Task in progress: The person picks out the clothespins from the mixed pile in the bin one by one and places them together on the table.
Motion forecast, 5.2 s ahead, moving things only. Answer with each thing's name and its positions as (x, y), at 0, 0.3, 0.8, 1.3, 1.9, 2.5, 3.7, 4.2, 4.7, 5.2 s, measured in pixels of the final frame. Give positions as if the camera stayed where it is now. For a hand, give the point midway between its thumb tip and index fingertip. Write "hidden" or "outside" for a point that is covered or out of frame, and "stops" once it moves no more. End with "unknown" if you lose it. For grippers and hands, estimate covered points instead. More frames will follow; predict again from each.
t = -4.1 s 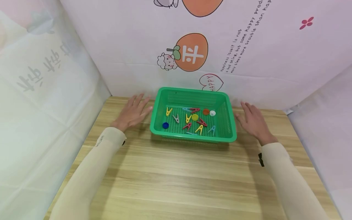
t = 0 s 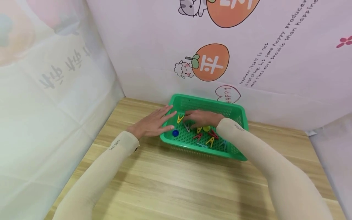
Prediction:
gray clothespin: (188, 128) (188, 128) (189, 129) (194, 127) (202, 125) (216, 133) (209, 164) (203, 171) (198, 169) (197, 166)
right hand: (190, 127) (189, 128) (191, 130) (198, 128) (208, 127) (222, 137) (213, 168) (205, 174) (199, 172) (198, 171)

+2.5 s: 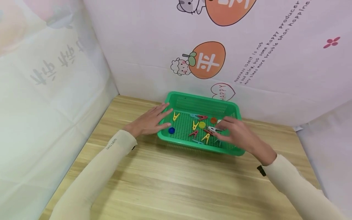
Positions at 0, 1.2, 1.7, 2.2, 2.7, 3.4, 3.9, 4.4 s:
gray clothespin: (213, 130) (207, 160) (201, 167) (195, 166) (194, 162) (192, 163) stops
right hand: (219, 133) (210, 164) (202, 170) (196, 168) (195, 167) (193, 170) (194, 170) (196, 166)

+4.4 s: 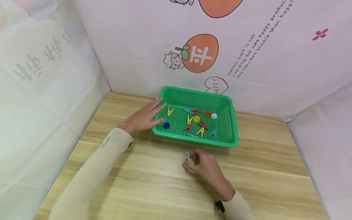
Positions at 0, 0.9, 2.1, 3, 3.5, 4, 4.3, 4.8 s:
right hand: (191, 160) (200, 151) (200, 117) (191, 126) (188, 131) (189, 136) (189, 136) (192, 128)

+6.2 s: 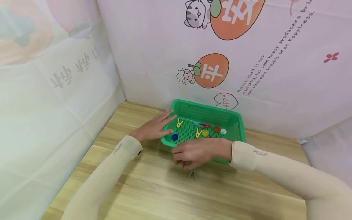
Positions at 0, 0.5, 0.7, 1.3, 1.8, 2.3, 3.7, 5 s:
red clothespin: (182, 163) (183, 172) hidden hidden hidden hidden hidden (179, 170)
right hand: (184, 167) (183, 173) (183, 176) (182, 176) (183, 175) (181, 170) (179, 173) (201, 131)

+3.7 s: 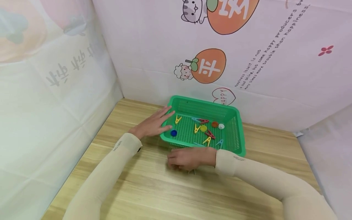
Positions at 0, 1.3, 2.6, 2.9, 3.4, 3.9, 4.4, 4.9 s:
right hand: (179, 168) (199, 126) (199, 125) (198, 127) (198, 129) (198, 129) (201, 126) (207, 127)

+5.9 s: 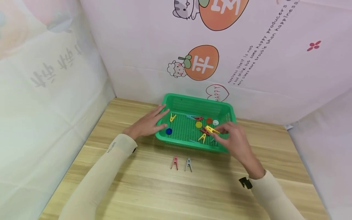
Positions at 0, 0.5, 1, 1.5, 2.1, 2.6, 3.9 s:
yellow clothespin: (212, 130) (217, 139) (219, 151) (213, 156) (206, 161) (202, 161) (202, 165)
right hand: (218, 134) (222, 144) (223, 155) (217, 160) (210, 165) (205, 165) (204, 168)

